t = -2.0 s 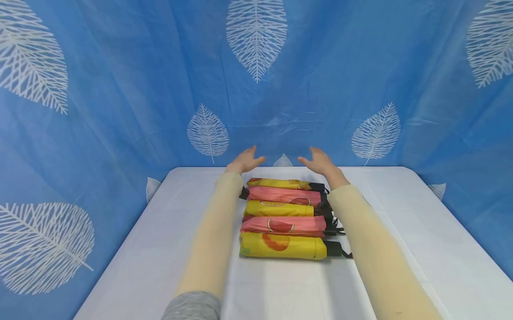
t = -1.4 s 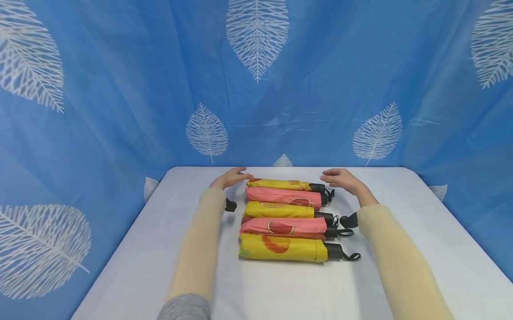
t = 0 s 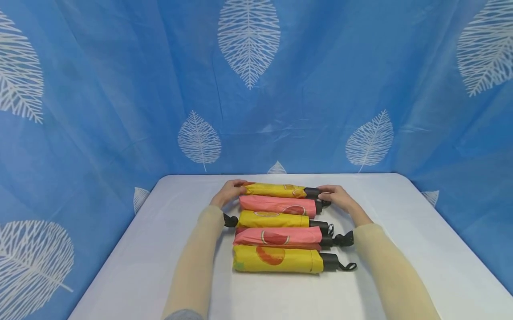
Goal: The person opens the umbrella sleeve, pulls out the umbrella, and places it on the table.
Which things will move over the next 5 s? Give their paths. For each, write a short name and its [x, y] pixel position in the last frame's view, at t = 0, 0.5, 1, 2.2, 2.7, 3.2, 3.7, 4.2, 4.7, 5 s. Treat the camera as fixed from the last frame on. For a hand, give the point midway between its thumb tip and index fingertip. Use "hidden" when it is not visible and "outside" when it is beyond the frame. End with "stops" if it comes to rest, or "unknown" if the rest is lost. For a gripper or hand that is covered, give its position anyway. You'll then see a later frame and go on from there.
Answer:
yellow umbrella sleeve: [275, 190] [277, 178] [278, 176] [268, 172] [257, 173] [245, 175] [234, 178] [231, 186] stops
black and yellow folded umbrella: [311, 193] [315, 177] [316, 175] [312, 171] [309, 172] [308, 175] [312, 179] [314, 185] [311, 190] [312, 191]
left hand: [249, 187] [252, 174] [252, 171] [240, 168] [230, 170] [218, 174] [208, 179] [208, 184] [209, 185] [206, 176]
right hand: [320, 192] [325, 176] [322, 172] [328, 168] [335, 169] [346, 173] [354, 176] [353, 181] [351, 190] [349, 189]

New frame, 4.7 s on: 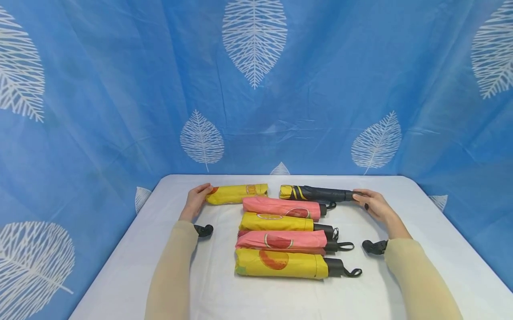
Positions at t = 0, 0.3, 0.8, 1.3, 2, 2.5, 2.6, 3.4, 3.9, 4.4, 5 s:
pink watermelon umbrella sleeve: [281, 207] [281, 207] [281, 207] [281, 207] [281, 208] [281, 206] [280, 205] [278, 188] [275, 185] [264, 186] [246, 190]
black and yellow folded umbrella: [323, 210] [323, 210] [323, 210] [323, 210] [323, 210] [323, 207] [323, 206] [323, 188] [325, 185] [323, 185] [320, 187]
left hand: [211, 186] [208, 176] [246, 192] [255, 199] [253, 203] [252, 200] [251, 200] [246, 185] [243, 184] [232, 187] [215, 191]
right hand: [356, 192] [355, 191] [355, 192] [334, 194] [323, 211] [324, 207] [324, 204] [326, 185] [333, 180] [344, 181] [357, 184]

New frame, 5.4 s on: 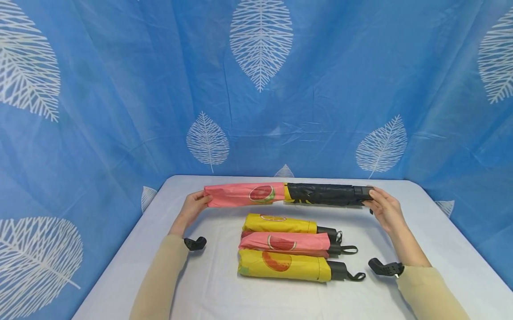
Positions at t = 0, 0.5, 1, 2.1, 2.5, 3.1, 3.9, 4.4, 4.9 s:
pink watermelon umbrella sleeve: [244, 195] [241, 204] stops
black and yellow folded umbrella: [327, 194] [329, 197] [327, 204] [325, 207] stops
yellow umbrella sleeve: [281, 224] [281, 224] [281, 224] [281, 224] [281, 224] [280, 225] [279, 222] [274, 214] [274, 202]
black and yellow folded umbrella: [327, 232] [327, 232] [327, 232] [327, 232] [327, 232] [327, 233] [324, 229] [321, 220] [324, 201]
left hand: [214, 195] [211, 202] [209, 202] [246, 203] [260, 216] [262, 221] [259, 217] [255, 209] [253, 200]
right hand: [372, 190] [375, 195] [372, 198] [366, 207] [365, 208] [365, 210] [374, 202] [352, 198] [330, 201]

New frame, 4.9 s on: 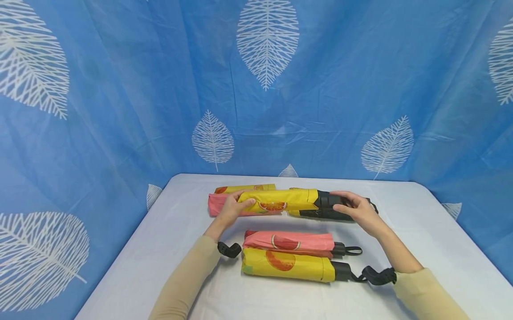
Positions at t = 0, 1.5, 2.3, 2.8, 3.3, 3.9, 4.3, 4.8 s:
yellow umbrella sleeve: [278, 201] [261, 203] [245, 208] [245, 216] stops
black and yellow folded umbrella: [329, 201] [323, 204] [328, 208] [332, 213] [333, 216] [334, 220] [336, 224] [336, 224]
left hand: [257, 199] [239, 197] [223, 201] [226, 206] [223, 208] [225, 203] [255, 229] [264, 237]
right hand: [335, 201] [357, 199] [371, 205] [380, 211] unknown

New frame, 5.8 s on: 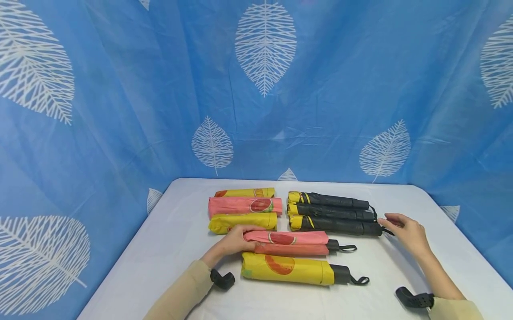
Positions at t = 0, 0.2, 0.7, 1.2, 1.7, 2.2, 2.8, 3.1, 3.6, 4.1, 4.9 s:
pink watermelon umbrella sleeve: [286, 243] [284, 239] [286, 217] [286, 218] [285, 218] [277, 216] [265, 218] [259, 217] [249, 221] [247, 231] [246, 238]
black and pink folded umbrella: [333, 245] [332, 241] [337, 216] [338, 215] [340, 211] [340, 211] [340, 216] [340, 217] [344, 221] [347, 229] [341, 234]
left hand: [264, 239] [262, 234] [261, 218] [260, 218] [260, 216] [250, 211] [238, 212] [230, 212] [221, 218] [221, 225] [220, 227]
right hand: [385, 219] [382, 213] [345, 213] [341, 214] [349, 206] [362, 207] [375, 211] [384, 213] [398, 218] [402, 223] [389, 228]

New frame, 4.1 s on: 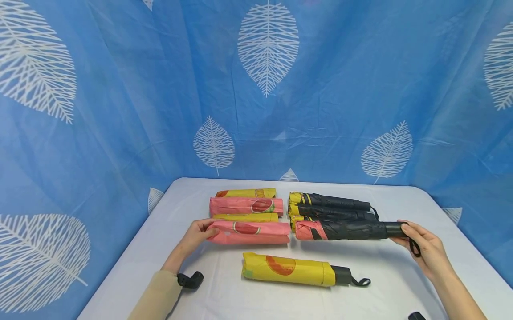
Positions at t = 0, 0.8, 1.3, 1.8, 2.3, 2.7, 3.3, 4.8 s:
black and pink folded umbrella: [349, 230] [342, 236] [339, 238] [340, 243] stops
umbrella in yellow sleeve: [294, 269] [294, 269] [294, 269] [294, 269] [294, 269] [294, 271] [295, 269] [301, 236]
left hand: [222, 226] [221, 228] [234, 227] [258, 250] [265, 264] [269, 269] [268, 264] [266, 234]
right hand: [405, 225] [391, 230] [384, 235] [387, 239] [386, 240] [388, 240] [399, 231] [366, 229]

